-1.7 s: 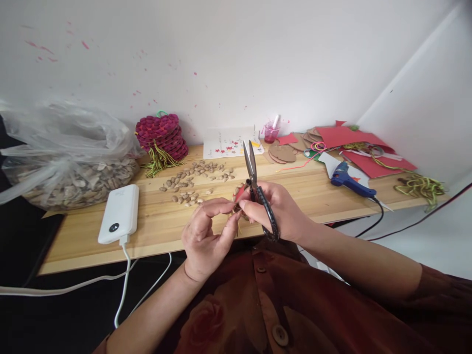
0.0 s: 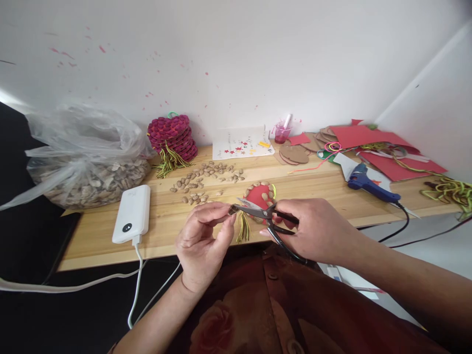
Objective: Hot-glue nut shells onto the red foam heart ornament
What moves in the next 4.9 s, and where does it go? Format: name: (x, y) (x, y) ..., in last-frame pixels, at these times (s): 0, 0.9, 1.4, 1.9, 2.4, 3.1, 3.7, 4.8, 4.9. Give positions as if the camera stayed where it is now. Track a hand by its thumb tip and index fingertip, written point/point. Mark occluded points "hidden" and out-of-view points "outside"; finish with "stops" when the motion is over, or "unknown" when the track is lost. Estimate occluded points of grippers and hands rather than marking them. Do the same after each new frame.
black-handled scissors: (267, 215) (261, 216) (251, 214) (243, 214) (242, 216) stops
tan nut shell: (234, 208) (232, 211) (223, 211) (212, 214) stops
left hand: (232, 218)/(228, 213) (231, 219)/(226, 215) (224, 218)/(218, 214) (213, 222)/(207, 218) stops
right hand: (264, 227)/(284, 228) (262, 227)/(286, 227) (252, 228)/(279, 227) (247, 226)/(272, 223) (250, 227)/(274, 225) (251, 228)/(275, 224) (253, 227)/(278, 224) (244, 234)/(272, 231) (244, 234)/(273, 230)

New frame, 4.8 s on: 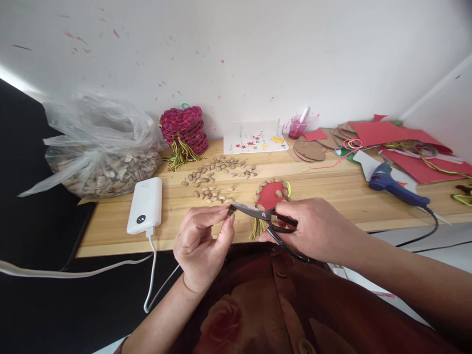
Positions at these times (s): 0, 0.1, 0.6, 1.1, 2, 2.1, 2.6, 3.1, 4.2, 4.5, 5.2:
black-handled scissors: (266, 216) (266, 216) (303, 177) (331, 162) (337, 160) stops
tan nut shell: (232, 209) (232, 209) (237, 209) (263, 214) (282, 210) (284, 212) (288, 209) (285, 206) (281, 207) (282, 207) (269, 199)
left hand: (231, 218)/(225, 217) (231, 219)/(226, 216) (238, 217)/(233, 213) (260, 219)/(258, 214) (282, 217)/(278, 210) (284, 213)/(277, 209) (291, 212)/(283, 202) (291, 209)/(283, 200) (284, 213)/(278, 201) (287, 212)/(277, 199) (274, 201)/(265, 192)
right hand: (261, 232)/(291, 230) (261, 232)/(292, 230) (297, 187)/(314, 193) (333, 167)/(340, 173) (289, 209)/(284, 207) (291, 212)/(285, 210) (297, 209)/(296, 210) (288, 213)/(287, 214) (288, 214)/(290, 218) (289, 212)/(290, 214) (307, 180)/(307, 182)

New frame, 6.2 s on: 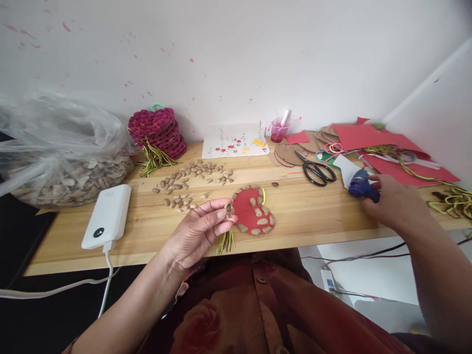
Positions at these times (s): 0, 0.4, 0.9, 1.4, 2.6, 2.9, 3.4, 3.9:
tan nut shell: (229, 209) (230, 218) (235, 227) stops
blue hot glue gun: (363, 187) (373, 183) (358, 235) (326, 237) (293, 255) stops
left hand: (231, 214)/(226, 203) (231, 224)/(229, 210) (235, 233)/(233, 217) (233, 237)/(231, 220) stops
right hand: (367, 193)/(370, 179) (365, 190)/(374, 170) (345, 226)/(333, 231) (312, 242)/(299, 247) (282, 260)/(280, 276) stops

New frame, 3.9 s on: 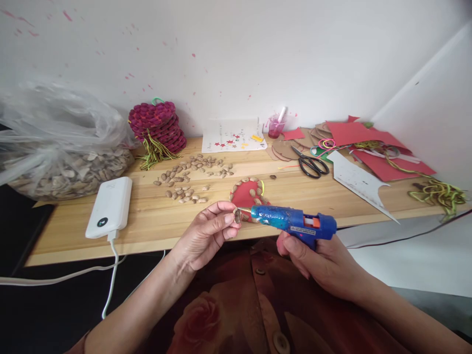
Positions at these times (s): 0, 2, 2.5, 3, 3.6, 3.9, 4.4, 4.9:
tan nut shell: (237, 214) (235, 213) (235, 211) (231, 204) (247, 182) (252, 183) hidden hidden
blue hot glue gun: (295, 222) (295, 232) (296, 232) (295, 223) (305, 179) (298, 172) (293, 172) (293, 171)
left hand: (236, 217)/(233, 209) (234, 216)/(228, 207) (234, 216)/(228, 208) (230, 207)/(224, 200) (243, 184)/(247, 181) (247, 184)/(251, 182) (247, 184)/(250, 186) (247, 185)/(249, 187)
right hand: (282, 236)/(283, 252) (280, 248)/(300, 278) (283, 247)/(304, 277) (283, 235)/(293, 254) (297, 183)/(296, 194) (291, 171)/(287, 185) (286, 173)/(284, 187) (286, 174)/(283, 187)

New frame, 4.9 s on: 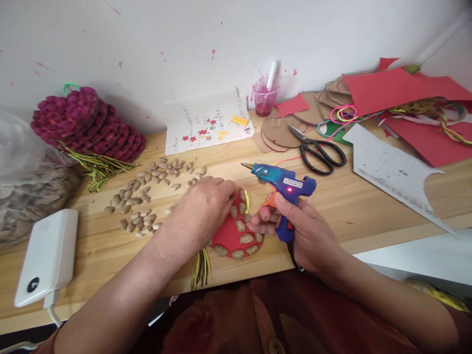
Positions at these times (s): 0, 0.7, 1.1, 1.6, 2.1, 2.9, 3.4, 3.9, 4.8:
blue hot glue gun: (288, 184) (286, 185) (285, 185) (285, 185) (284, 186) (287, 190) (285, 192) (289, 192) (285, 194)
left hand: (226, 199)/(230, 201) (215, 192)/(219, 196) (229, 193)/(231, 196) (230, 194)/(232, 198) (231, 194)/(231, 200) (229, 218)/(243, 200) (250, 228)/(246, 200) (251, 234)/(245, 203) (256, 236)/(245, 204)
right hand: (274, 193)/(273, 209) (271, 195)/(273, 207) (270, 196)/(272, 209) (269, 196)/(272, 209) (268, 196)/(272, 209) (270, 200)/(271, 206) (266, 203)/(271, 208) (269, 204)/(273, 208) (262, 207)/(272, 205)

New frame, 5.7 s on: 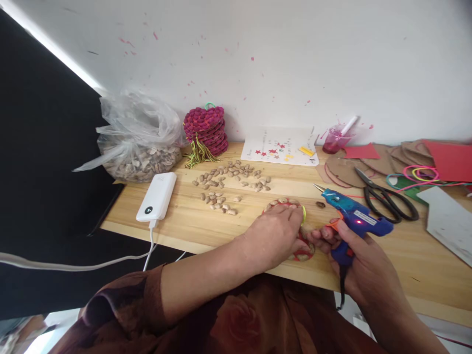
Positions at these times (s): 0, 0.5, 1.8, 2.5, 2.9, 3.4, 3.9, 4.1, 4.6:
tan nut shell: hidden hidden (292, 209) (285, 207) (276, 211) (269, 212) stops
blue hot glue gun: (355, 216) (356, 218) (366, 221) (380, 233) (382, 215) (366, 208) (370, 214) stops
left hand: (310, 248)/(303, 215) (311, 249)/(301, 215) (267, 229)/(268, 210) (265, 244)/(268, 221) (269, 256)/(276, 239) (250, 231)/(264, 226) (225, 212)/(232, 209) (225, 212)/(230, 207) (216, 208)/(223, 204)
right hand: (333, 218)/(334, 226) (331, 219)/(335, 228) (344, 223)/(342, 233) (356, 237)/(354, 243) (355, 215)/(355, 222) (347, 209)/(346, 219) (345, 217)/(348, 224) stops

